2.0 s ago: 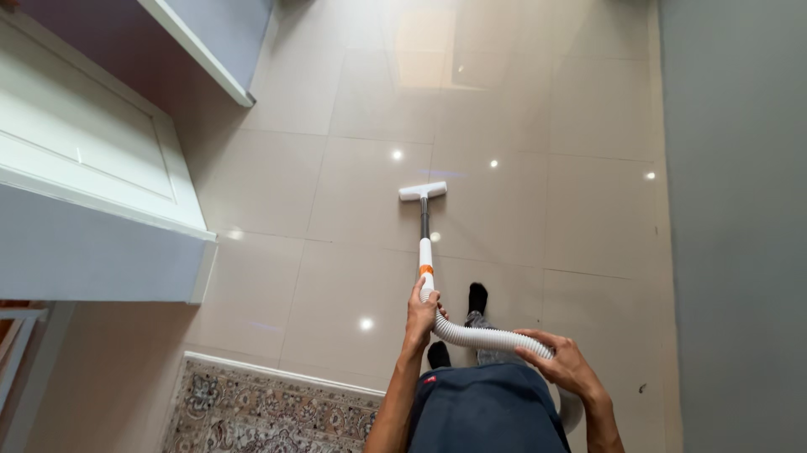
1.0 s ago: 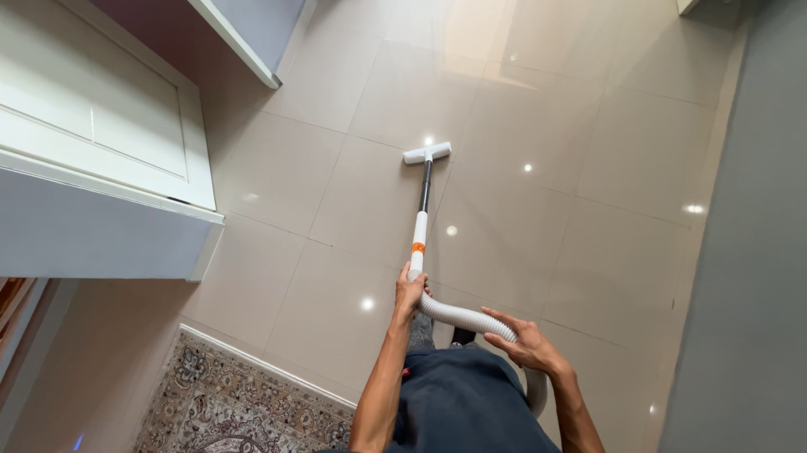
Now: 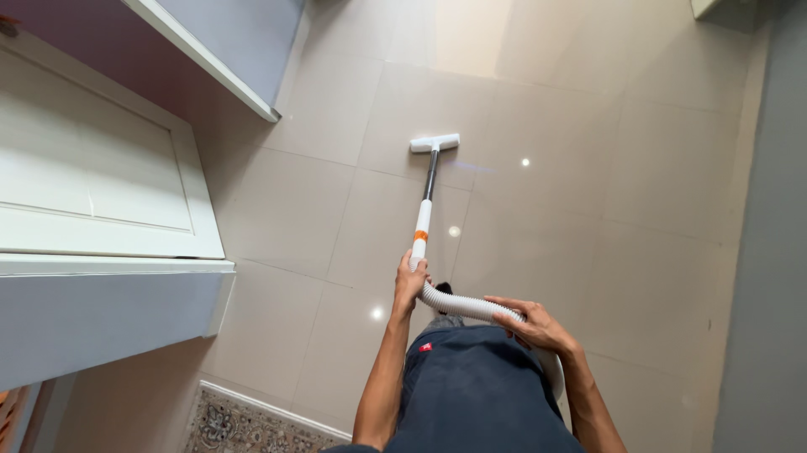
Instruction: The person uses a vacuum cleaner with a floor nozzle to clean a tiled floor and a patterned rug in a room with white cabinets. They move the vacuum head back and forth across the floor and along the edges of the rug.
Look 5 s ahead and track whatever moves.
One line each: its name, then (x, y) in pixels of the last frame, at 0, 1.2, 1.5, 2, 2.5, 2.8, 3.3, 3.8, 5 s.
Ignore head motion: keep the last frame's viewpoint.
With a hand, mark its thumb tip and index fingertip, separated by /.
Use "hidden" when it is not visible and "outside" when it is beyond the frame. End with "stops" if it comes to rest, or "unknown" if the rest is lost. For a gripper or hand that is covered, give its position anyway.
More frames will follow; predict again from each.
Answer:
white vacuum cleaner with wand and ribbed hose: (421, 235) (425, 117) (433, 86) (438, 55) (450, 17) outside outside outside outside
left hand: (424, 263)/(412, 251) (430, 158)/(419, 134) (433, 128)/(425, 107) (429, 96)/(425, 77) (439, 57)/(438, 41) (441, 26)/(447, 12) outside outside outside
right hand: (494, 314)/(485, 299) (471, 190)/(465, 185) (470, 160)/(467, 160) (466, 122)/(463, 122) (459, 84)/(463, 84) (448, 57)/(455, 60) outside/(445, 5) outside outside

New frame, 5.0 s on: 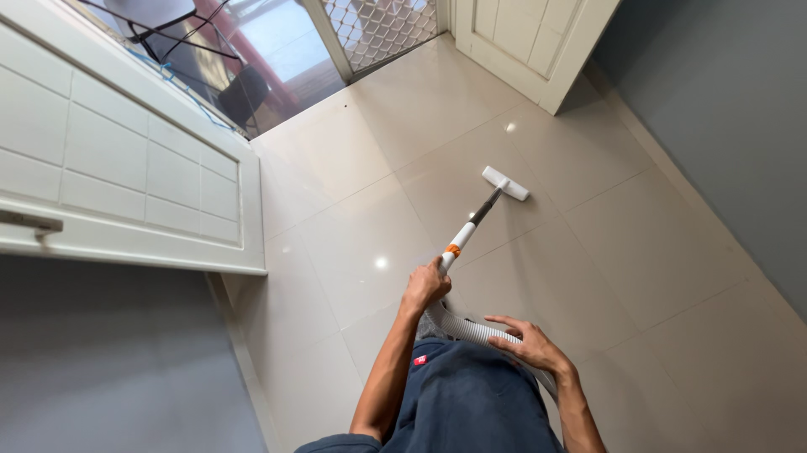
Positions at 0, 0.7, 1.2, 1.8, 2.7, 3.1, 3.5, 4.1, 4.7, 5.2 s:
white vacuum cleaner with wand and ribbed hose: (453, 250) (475, 223) (491, 209) (512, 220) (564, 187) (571, 166) (590, 144) (651, 126) (688, 106) (641, 73)
left hand: (443, 278)/(437, 255) (472, 251)/(463, 231) (489, 237)/(480, 219) (514, 248)/(511, 249) (583, 220)/(579, 224) (588, 198)/(583, 202) (605, 176)/(582, 171) (664, 150)/(641, 149) (709, 124)/(680, 127) (659, 99)/(627, 105)
right hand: (492, 342)/(491, 320) (519, 312)/(519, 290) (542, 299)/(551, 277) (582, 321)/(593, 296) (662, 270)/(675, 254) (684, 246)/(690, 225) (721, 202)/(717, 193) outside outside outside/(797, 50)

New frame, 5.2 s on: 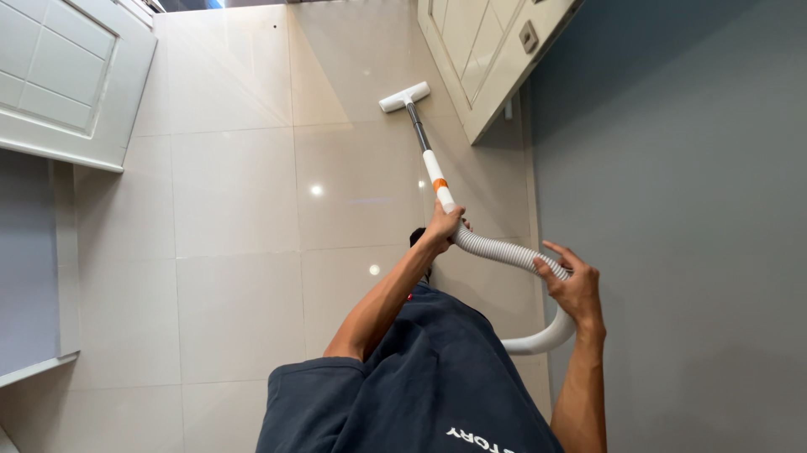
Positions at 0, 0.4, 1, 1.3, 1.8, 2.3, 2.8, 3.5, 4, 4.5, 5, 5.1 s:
white vacuum cleaner with wand and ribbed hose: (440, 184) (431, 136) (435, 109) (444, 120) (478, 184) (516, 263) (482, 262) (432, 273) (373, 293) (321, 302) (316, 291) (307, 298)
left hand: (461, 212)/(443, 199) (458, 165)/(441, 159) (460, 143)/(431, 133) (470, 154)/(440, 142) (500, 216)/(467, 201) (539, 287)/(508, 269) (491, 279)/(473, 263) (427, 297)/(411, 274) (370, 321)/(362, 290) (320, 333)/(315, 301) (314, 319)/(312, 290) (302, 331)/(298, 301)
right hand: (531, 261)/(544, 244) (502, 222)/(513, 209) (496, 192)/(505, 185) (512, 195)/(522, 183) (566, 268)/(573, 250) (628, 369)/(633, 347) (561, 383)/(563, 343) (535, 373)/(539, 349) (457, 386)/(465, 360) (404, 405)/(419, 375) (387, 413)/(408, 384) (381, 411)/(399, 382)

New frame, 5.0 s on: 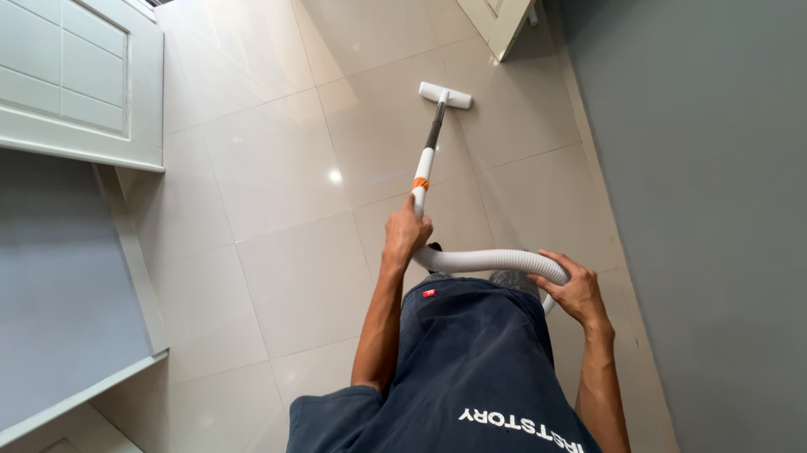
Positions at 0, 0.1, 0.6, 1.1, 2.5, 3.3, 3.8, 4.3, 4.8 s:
white vacuum cleaner with wand and ribbed hose: (421, 184) (413, 193) (444, 238) (487, 241) (537, 270) (512, 252) (508, 249) (520, 250) (544, 266)
left hand: (422, 216)/(410, 192) (413, 230)/(400, 205) (446, 281)/(434, 246) (483, 277)/(466, 249) (538, 300)/(516, 275) (511, 284)/(494, 258) (509, 278)/(491, 255) (521, 279)/(504, 254) (542, 294)/(524, 267)
right hand: (527, 280)/(540, 251) (519, 281)/(528, 254) (547, 321)/(549, 288) (598, 330)/(598, 302) (660, 331)/(671, 301) (617, 315)/(628, 305) (608, 315)/(620, 304) (625, 324)/(637, 313) (651, 344)/(661, 331)

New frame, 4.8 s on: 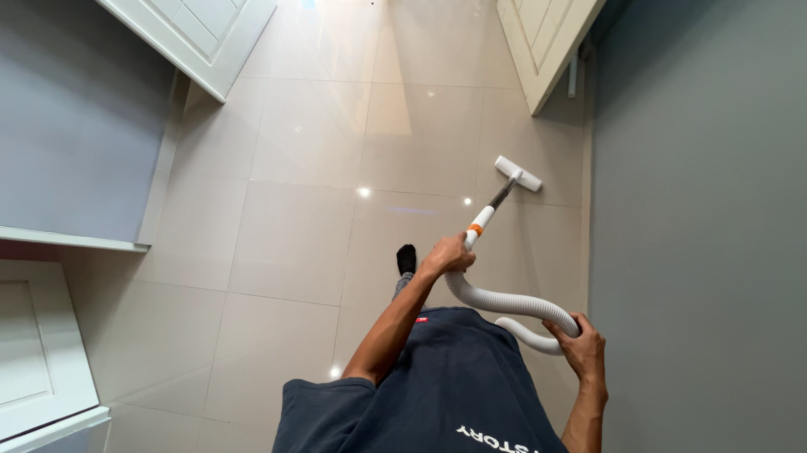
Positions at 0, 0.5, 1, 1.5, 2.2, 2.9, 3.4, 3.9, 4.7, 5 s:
white vacuum cleaner with wand and ribbed hose: (475, 229) (482, 247) (470, 257) (438, 247) (403, 251) (446, 318) (492, 347) (503, 370) (521, 380) (517, 405)
left hand: (466, 255)/(461, 233) (477, 273)/(471, 251) (456, 286)/(455, 261) (425, 275)/(424, 251) (389, 277)/(390, 256) (441, 357)/(433, 326) (495, 382)/(481, 353) (503, 403)/(488, 371) (518, 411)/(506, 381) (511, 440)/(499, 407)
right hand: (542, 323)/(559, 322) (556, 345)/(572, 341) (536, 349)/(551, 342) (497, 344)/(517, 339) (447, 351)/(472, 343) (510, 433)/(531, 419) outside outside outside outside

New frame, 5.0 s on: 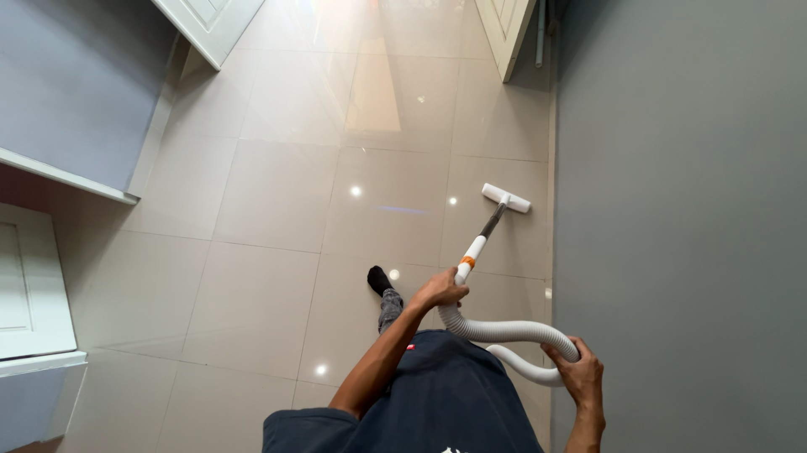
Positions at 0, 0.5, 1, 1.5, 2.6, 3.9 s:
white vacuum cleaner with wand and ribbed hose: (468, 262) (485, 259) (481, 260) (496, 258) (484, 213) (488, 123)
left hand: (462, 289)/(454, 270) (484, 282)/(478, 275) (479, 277)/(473, 268) (500, 281)/(499, 275) (472, 236)/(473, 239) (484, 155)/(481, 155)
right hand: (541, 346)/(557, 345) (566, 353)/(578, 363) (571, 353)/(583, 361) (590, 367)/(600, 378) (554, 299)/(564, 303) (544, 201)/(553, 211)

